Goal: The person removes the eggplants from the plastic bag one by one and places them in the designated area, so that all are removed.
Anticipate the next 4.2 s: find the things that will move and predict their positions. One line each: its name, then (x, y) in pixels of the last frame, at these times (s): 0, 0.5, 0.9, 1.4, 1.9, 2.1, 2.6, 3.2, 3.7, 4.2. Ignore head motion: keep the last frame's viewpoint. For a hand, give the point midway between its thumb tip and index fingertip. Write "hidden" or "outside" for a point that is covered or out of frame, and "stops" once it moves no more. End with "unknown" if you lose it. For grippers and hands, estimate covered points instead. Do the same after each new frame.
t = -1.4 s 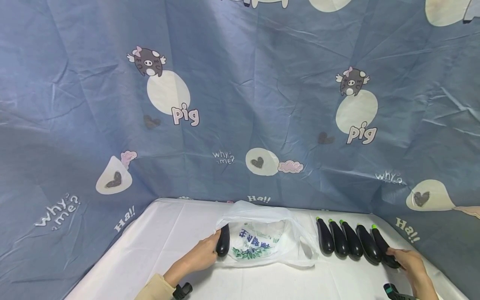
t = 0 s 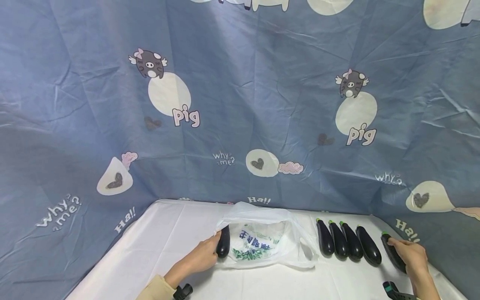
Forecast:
right hand: (388, 243) (380, 239) (367, 231) (347, 226) (327, 227) (319, 230) (301, 238) (289, 243) (271, 243) (252, 244)

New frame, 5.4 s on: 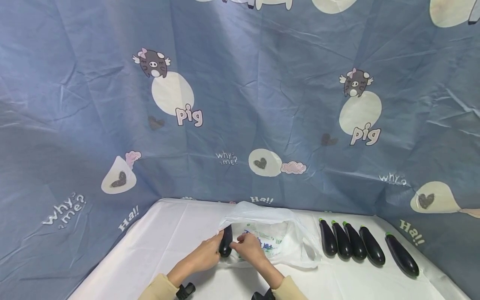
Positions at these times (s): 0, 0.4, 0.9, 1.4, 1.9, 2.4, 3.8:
dark purple eggplant: (227, 241) (227, 241) (227, 239) (227, 239) (230, 240) (232, 244) (261, 260)
right hand: (229, 243) (225, 241) (221, 243) (221, 245) (225, 245) (228, 250) (260, 264)

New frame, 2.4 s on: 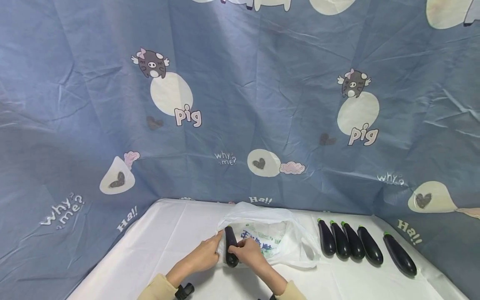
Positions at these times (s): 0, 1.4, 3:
dark purple eggplant: (231, 244) (260, 260) (309, 271)
right hand: (227, 250) (259, 264) (308, 280)

